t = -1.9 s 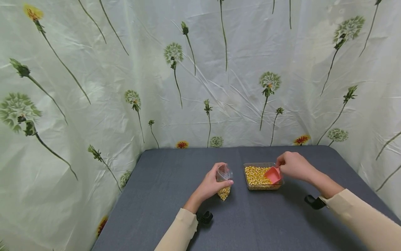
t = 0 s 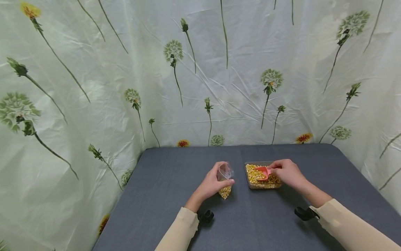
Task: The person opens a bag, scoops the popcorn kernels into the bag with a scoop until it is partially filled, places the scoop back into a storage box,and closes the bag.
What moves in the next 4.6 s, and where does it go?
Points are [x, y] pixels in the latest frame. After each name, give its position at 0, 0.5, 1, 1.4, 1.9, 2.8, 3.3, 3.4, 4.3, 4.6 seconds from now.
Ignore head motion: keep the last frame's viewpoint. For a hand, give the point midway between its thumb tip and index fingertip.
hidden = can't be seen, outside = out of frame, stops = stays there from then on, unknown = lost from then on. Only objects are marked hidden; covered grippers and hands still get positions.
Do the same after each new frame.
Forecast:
pink plastic scoop: [262, 174] [266, 173] [266, 173] [266, 172] [266, 172] [266, 170] [265, 168] [264, 167] [251, 169] [248, 169]
right hand: [269, 171] [276, 172] [277, 173] [278, 172] [278, 172] [279, 171] [277, 168] [277, 167] [264, 169] [261, 168]

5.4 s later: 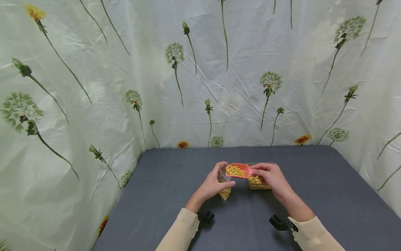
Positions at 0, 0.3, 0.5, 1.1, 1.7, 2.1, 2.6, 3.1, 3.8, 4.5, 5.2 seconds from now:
right hand: [250, 169] [247, 169] [247, 169] [246, 171] [244, 172] stops

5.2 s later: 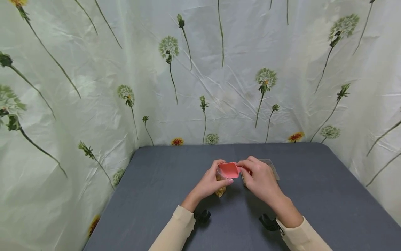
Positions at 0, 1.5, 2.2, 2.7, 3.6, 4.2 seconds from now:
pink plastic scoop: [229, 170] [259, 166] [268, 164] [267, 163] [267, 165] [261, 166]
right hand: [237, 169] [264, 164] [273, 162] [270, 164] [274, 161] [268, 163]

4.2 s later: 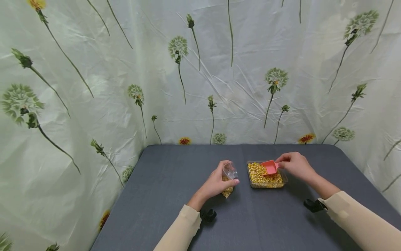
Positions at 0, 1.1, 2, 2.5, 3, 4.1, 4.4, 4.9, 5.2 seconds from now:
pink plastic scoop: [269, 167] [265, 171] [270, 173] [269, 171] [269, 169] [265, 168] [261, 167] [255, 168] [252, 168]
right hand: [276, 165] [271, 170] [278, 170] [280, 169] [281, 169] [276, 166] [273, 166] [267, 166] [263, 166]

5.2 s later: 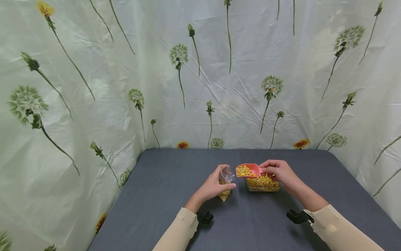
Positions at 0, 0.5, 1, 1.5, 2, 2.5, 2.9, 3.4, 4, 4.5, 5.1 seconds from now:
pink plastic scoop: [249, 171] [243, 172] [237, 173] [235, 175] [232, 175] [231, 176] stops
right hand: [260, 169] [253, 170] [247, 171] [244, 172] [242, 172] [240, 172] [239, 172] stops

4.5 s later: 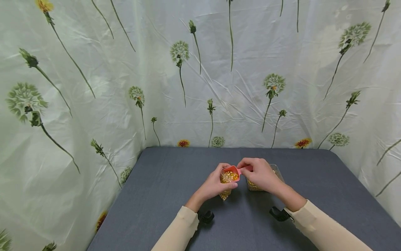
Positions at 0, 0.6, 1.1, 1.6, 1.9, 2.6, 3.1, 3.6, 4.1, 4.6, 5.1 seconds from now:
pink plastic scoop: [231, 174] [230, 174] [231, 173] [233, 172] [236, 171] [242, 169] [249, 171] [257, 173] [268, 174] [275, 176] [273, 178]
right hand: [238, 171] [237, 170] [239, 169] [241, 168] [245, 168] [251, 167] [258, 168] [266, 169] [275, 170] [282, 172] [279, 175]

